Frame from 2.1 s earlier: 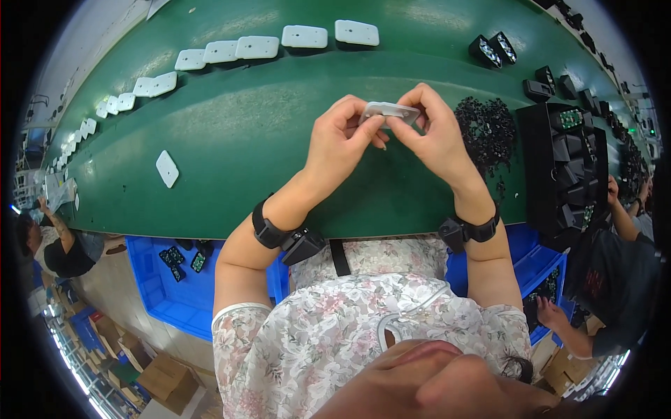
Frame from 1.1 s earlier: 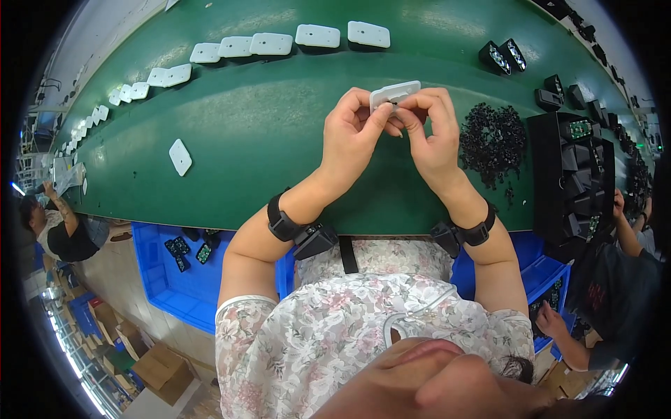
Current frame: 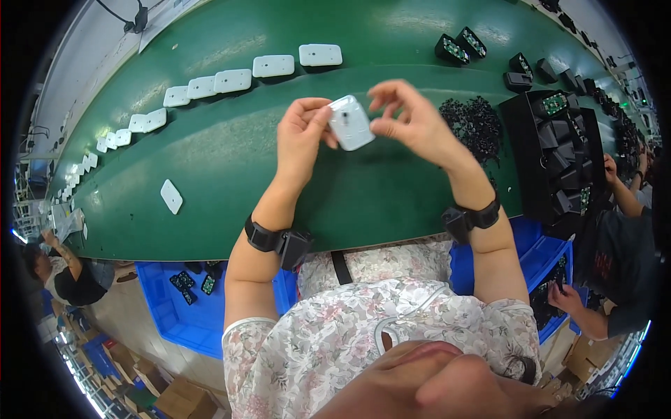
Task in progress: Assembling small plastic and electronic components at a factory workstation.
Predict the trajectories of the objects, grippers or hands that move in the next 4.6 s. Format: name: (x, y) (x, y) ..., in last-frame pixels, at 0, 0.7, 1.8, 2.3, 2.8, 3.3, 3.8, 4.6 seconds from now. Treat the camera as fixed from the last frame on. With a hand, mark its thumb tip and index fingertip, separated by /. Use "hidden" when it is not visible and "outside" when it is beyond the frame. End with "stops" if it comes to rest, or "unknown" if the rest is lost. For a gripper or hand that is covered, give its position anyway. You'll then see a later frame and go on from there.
translucent white plastic cover: (350, 123) (361, 135) hidden (358, 123) (360, 54) (357, 50) (335, 51) (335, 51)
translucent white plastic cover: (171, 196) (171, 196) (171, 196) (171, 196) (177, 197) (183, 198) (312, 156) (332, 156)
black housing with circuit board: (452, 49) (397, 100) (347, 140) (349, 116) (359, 60) (356, 61) (337, 62) (337, 62)
small black rubber plug: (346, 116) (361, 132) hidden hidden hidden hidden hidden hidden
left hand: (326, 109)/(331, 106) (349, 141)/(355, 113) (322, 155)/(345, 127) (349, 129)/(341, 105) (195, 149)/(179, 146) (180, 182)/(169, 178) (291, 156)/(293, 147) (333, 158)/(329, 131)
right hand: (375, 117)/(380, 92) (410, 102)/(403, 79) (375, 141)/(355, 122) (370, 113)/(367, 86) (374, 45)/(365, 32) (375, 37)/(371, 28) (451, 118)/(455, 106) (440, 109)/(443, 107)

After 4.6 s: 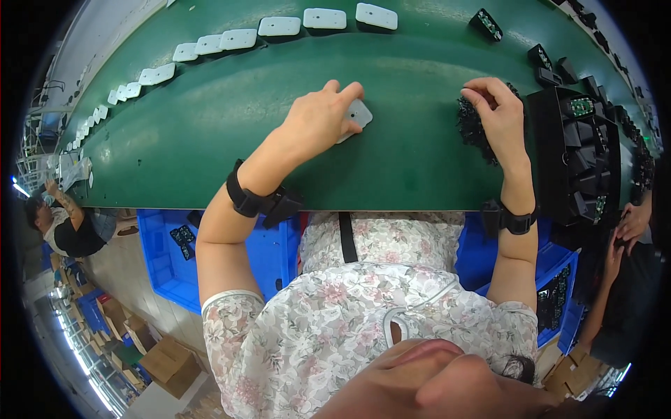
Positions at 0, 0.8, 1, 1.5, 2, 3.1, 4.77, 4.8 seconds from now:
translucent white plastic cover: (354, 117) (374, 87) (376, 86) (387, 81) (382, 77) (286, 128) hidden hidden
translucent white plastic cover: (279, 26) (279, 26) (279, 26) (279, 26) (279, 26) (265, 27) hidden hidden
black housing with circuit board: (280, 39) (280, 39) (280, 39) (280, 39) (280, 39) (268, 37) (337, 123) (337, 123)
small black rubber plug: hidden (392, 86) (391, 89) (387, 89) (387, 88) (297, 124) hidden hidden
left hand: (355, 123)/(354, 95) (380, 91)/(387, 80) (378, 90)/(382, 86) (382, 95)/(383, 85) (381, 93)/(377, 94) (287, 111)/(290, 107) (324, 144)/(346, 116) (324, 144)/(346, 116)
right hand: (471, 90)/(473, 88) (400, 85)/(398, 79) (399, 92)/(401, 88) (399, 92)/(406, 92) (397, 89)/(410, 86) (272, 31)/(268, 9) (382, 125)/(360, 101) (382, 126)/(359, 102)

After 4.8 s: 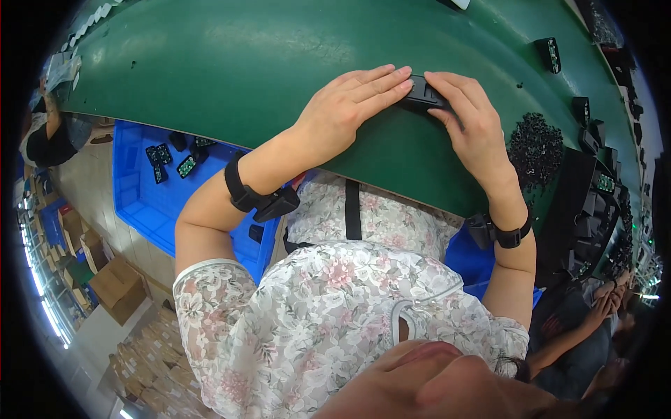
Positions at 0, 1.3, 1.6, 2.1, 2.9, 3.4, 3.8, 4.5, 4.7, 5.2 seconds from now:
translucent white plastic cover: hidden (499, 9) (504, 7) outside stops
translucent white plastic cover: hidden (489, 134) (489, 134) (481, 125) (471, 77) (479, 85) (481, 73) (470, 68) (475, 76) (485, 80)
black housing with circuit board: (421, 93) (490, 18) (496, 15) (475, 1) stops
left hand: (369, 101)/(408, 83) (447, 78)/(449, 62) (461, 120)/(472, 98) (462, 121)/(476, 108) (459, 79)/(474, 75) (461, 84)/(472, 74) (458, 73)/(464, 70) (462, 78)/(463, 73) (464, 81)/(467, 73) (470, 85)/(468, 82)
right hand: (439, 109)/(431, 76) (489, 8)/(485, 2) outside (526, 81)/(526, 70) (481, 88)/(490, 77) (488, 93)/(491, 92) (484, 90)/(488, 92) (491, 91)/(499, 90) (478, 90)/(485, 89) (476, 91)/(479, 90)

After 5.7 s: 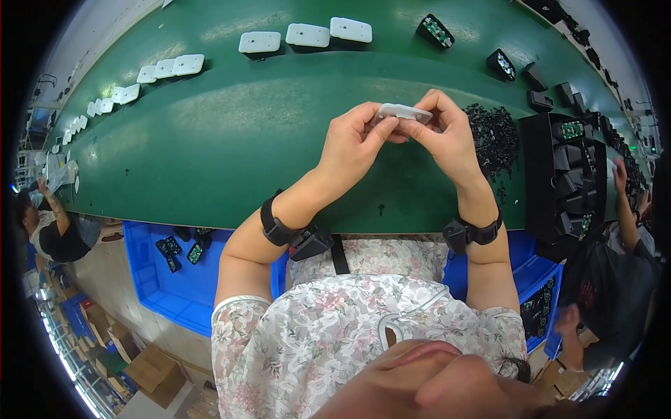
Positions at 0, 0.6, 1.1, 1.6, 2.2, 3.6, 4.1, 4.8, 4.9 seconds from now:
translucent white plastic cover: (404, 113) (355, 110) (381, 115) (387, 107) (394, 97) (374, 35) stops
black housing with circuit board: (435, 31) (435, 23) (424, 90) (378, 120) (389, 87) (368, 45) stops
small black rubber plug: (374, 108) (353, 103) (380, 115) hidden hidden hidden hidden hidden hidden
left hand: (394, 119)/(397, 109) (347, 86)/(350, 82) (369, 125)/(378, 92) (338, 127)/(369, 103) (379, 108)/(375, 88) (360, 139)/(371, 148) (323, 160)/(332, 169) (290, 165)/(301, 171) (291, 160)/(303, 166)
right hand: (403, 121)/(413, 116) (415, 24)/(429, 7) (432, 98)/(428, 72) (394, 126)/(385, 104) (406, 96)/(404, 73) (465, 287)/(467, 282) (417, 315)/(417, 315) (419, 312)/(418, 314) (432, 296)/(431, 298)

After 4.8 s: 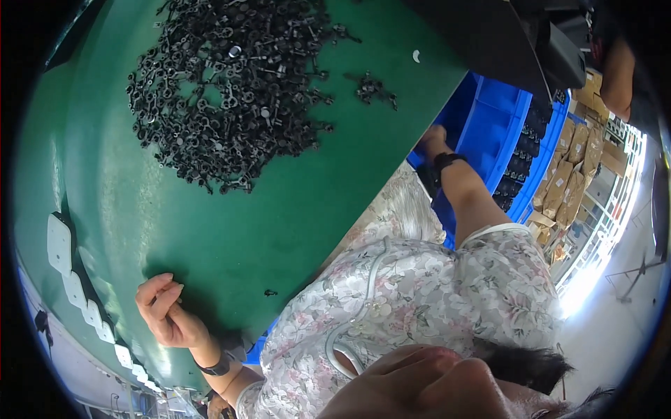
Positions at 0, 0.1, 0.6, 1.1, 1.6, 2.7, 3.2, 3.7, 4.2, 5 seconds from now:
clear bag of white covers: hidden hidden (404, 92) (391, 60) (448, 84) (146, 315) (133, 321) (151, 316) (149, 298) (145, 314)
left hand: (167, 292)/(172, 285) (163, 284)/(169, 277) (144, 258)/(153, 251) (127, 203)/(137, 194) (127, 170)/(138, 165) (157, 355)/(147, 327) (125, 362)/(124, 351) (148, 347)/(148, 344) (156, 329)/(157, 332) (122, 318)/(118, 317)
right hand: (419, 136)/(421, 136) (415, 114)/(417, 115) (402, 84)/(434, 55) (382, 74)/(389, 68) (524, 86)/(514, 73) (122, 278)/(119, 266) (119, 278)/(113, 269) (147, 312)/(137, 316) (158, 304)/(159, 327) (172, 306)/(161, 321)

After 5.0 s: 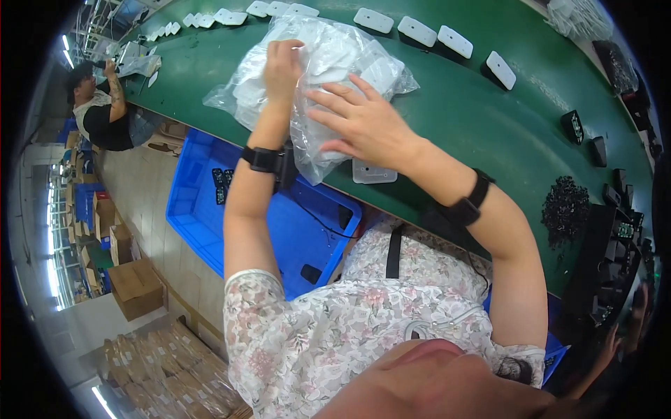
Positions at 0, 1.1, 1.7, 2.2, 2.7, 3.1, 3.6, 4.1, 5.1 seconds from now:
translucent white plastic cover: hidden (426, 160) (426, 160) (426, 160) (426, 160) (426, 160) (408, 150) (455, 136) (469, 153)
small black rubber plug: hidden hidden hidden hidden hidden (465, 139) (500, 139) (526, 140) (516, 148)
left hand: (294, 50)/(298, 44) (313, 87)/(325, 86) (293, 116)/(297, 123) (299, 121)/(308, 117) (272, 106)/(268, 90) (457, 137)/(454, 93) (401, 145)/(416, 128) (449, 141)/(455, 125) (452, 159)/(464, 134)
right hand: (336, 133)/(320, 111) (348, 57)/(339, 47) (363, 43)/(358, 36) (336, 95)/(326, 88) (378, 82)/(373, 67) (470, 147)/(464, 131) (542, 152)/(536, 150) (529, 143)/(521, 142) (522, 150)/(515, 153)

